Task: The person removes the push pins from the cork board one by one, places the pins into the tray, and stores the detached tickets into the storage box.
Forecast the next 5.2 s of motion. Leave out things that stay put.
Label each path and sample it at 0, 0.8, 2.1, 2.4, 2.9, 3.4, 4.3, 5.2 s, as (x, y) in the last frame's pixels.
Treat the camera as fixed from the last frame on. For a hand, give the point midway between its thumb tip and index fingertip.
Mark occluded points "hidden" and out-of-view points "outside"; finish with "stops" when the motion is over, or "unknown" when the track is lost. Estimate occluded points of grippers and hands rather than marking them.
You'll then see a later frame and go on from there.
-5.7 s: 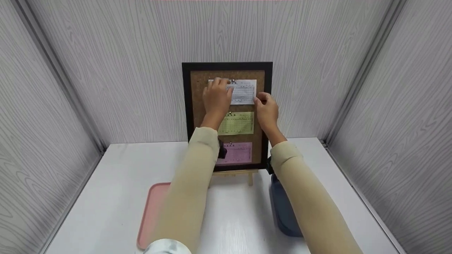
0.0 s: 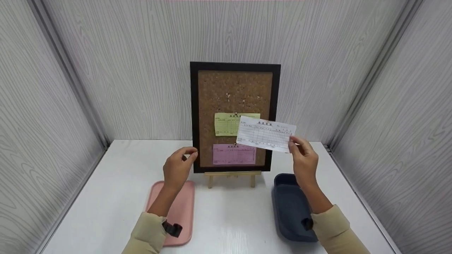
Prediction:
white paper ticket: hidden (289, 169) (302, 202) (299, 203) (289, 213) stops

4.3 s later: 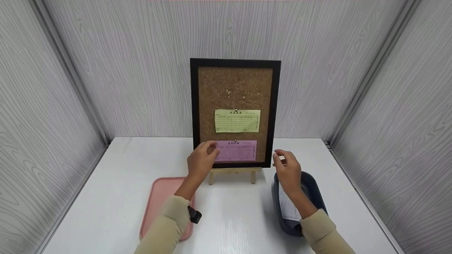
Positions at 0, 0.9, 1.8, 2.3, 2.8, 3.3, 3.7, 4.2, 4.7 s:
left hand: (215, 143) (230, 116) (234, 107) stops
right hand: (271, 150) (261, 124) (256, 116) (254, 116) stops

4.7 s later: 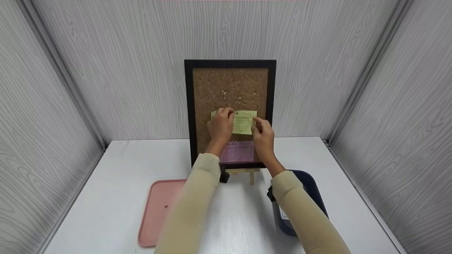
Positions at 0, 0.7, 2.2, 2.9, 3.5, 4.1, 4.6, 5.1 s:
yellow-green paper ticket: (235, 122) (235, 124) (266, 150) (289, 172) (299, 191) (297, 199) (285, 204) (285, 204)
left hand: (231, 109) (232, 114) (196, 162) (181, 182) (176, 197) (174, 203) (173, 202) (183, 190)
right hand: (249, 119) (250, 122) (286, 152) (311, 175) (319, 194) (316, 195) (316, 197) (304, 186)

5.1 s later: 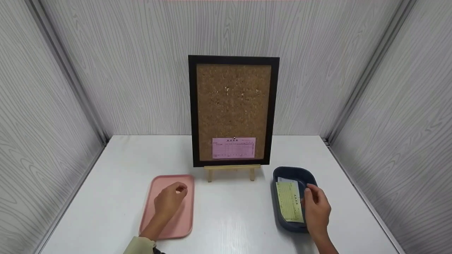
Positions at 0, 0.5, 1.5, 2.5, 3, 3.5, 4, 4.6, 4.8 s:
left hand: (184, 185) (200, 162) (223, 139) (232, 135) stops
right hand: (304, 182) (281, 164) (260, 144) (252, 138) (248, 137) (247, 137) (251, 137) (246, 137) (244, 137)

